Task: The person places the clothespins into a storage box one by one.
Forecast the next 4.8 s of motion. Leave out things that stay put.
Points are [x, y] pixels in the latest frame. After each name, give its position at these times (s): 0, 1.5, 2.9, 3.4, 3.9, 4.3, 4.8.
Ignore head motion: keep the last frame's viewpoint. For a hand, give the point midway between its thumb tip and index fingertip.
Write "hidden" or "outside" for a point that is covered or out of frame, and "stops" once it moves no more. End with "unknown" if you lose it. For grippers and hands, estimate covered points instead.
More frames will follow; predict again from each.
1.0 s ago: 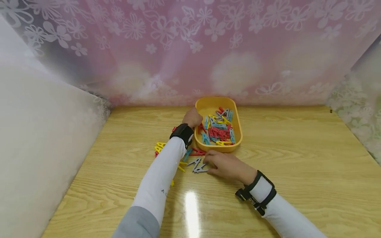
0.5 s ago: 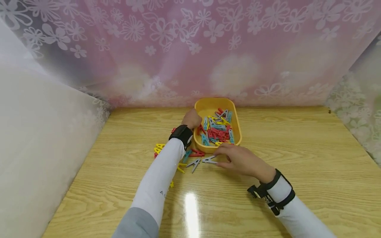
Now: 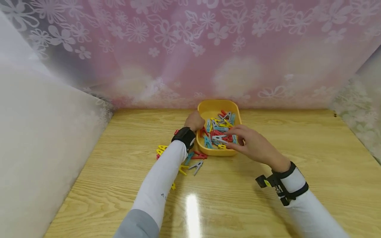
grey clothespin: [197, 167] [195, 169] [225, 117] hidden hidden hidden hidden
red clothespin: [199, 156] [199, 156] [199, 156] [199, 156] [194, 157] [202, 149] [212, 139]
right hand: [228, 141] [193, 171] [226, 125] [219, 141] [197, 160] [195, 160] [202, 159]

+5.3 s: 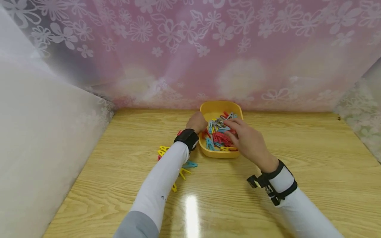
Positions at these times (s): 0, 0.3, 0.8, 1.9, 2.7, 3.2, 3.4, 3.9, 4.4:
red clothespin: [227, 131] [226, 119] hidden hidden hidden hidden hidden hidden hidden
left hand: [206, 123] [206, 123] [206, 123] [207, 123] [206, 125] [206, 125] [206, 125] [205, 110] [178, 126]
right hand: [225, 129] [226, 121] [219, 136] [189, 165] [216, 148] [242, 117] stops

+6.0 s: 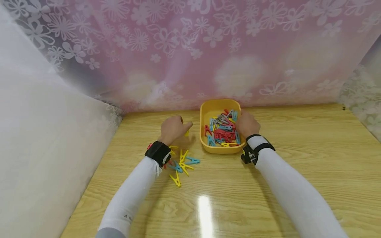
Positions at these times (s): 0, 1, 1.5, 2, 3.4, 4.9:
yellow clothespin: [187, 134] [220, 124] [220, 124] [220, 124] hidden hidden
yellow clothespin: [183, 156] [183, 156] [183, 156] [183, 158] [217, 123] [217, 123]
left hand: [190, 127] [194, 124] [186, 147] [187, 151] [205, 120] [194, 159]

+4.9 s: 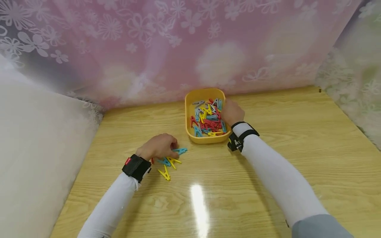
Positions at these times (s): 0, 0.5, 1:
blue clothespin: [180, 151] [180, 134] [186, 111]
left hand: [181, 154] [181, 136] [187, 113]

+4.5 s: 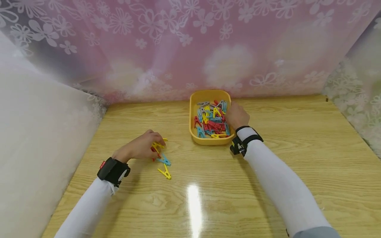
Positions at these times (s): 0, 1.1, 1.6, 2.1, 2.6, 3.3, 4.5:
blue clothespin: [165, 161] [176, 142] [211, 110] hidden hidden hidden hidden
yellow clothespin: [166, 173] [166, 173] [166, 173] [166, 173] [166, 173] [168, 174] [212, 110]
left hand: [165, 150] [177, 143] [210, 112] [191, 127] [164, 160] [167, 170] [209, 111]

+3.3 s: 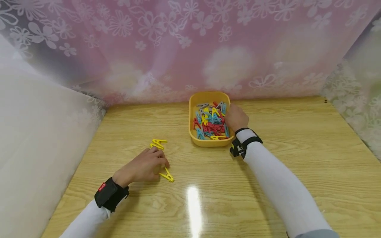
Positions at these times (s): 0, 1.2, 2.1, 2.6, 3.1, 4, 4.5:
yellow clothespin: [168, 176] [211, 112] [212, 106] [212, 106] [212, 106] hidden hidden
red clothespin: [155, 157] [155, 157] [155, 157] [154, 157] [155, 157] [220, 116] hidden
left hand: [167, 172] [208, 113] [168, 137] [162, 157] [163, 158] [220, 108] [183, 124]

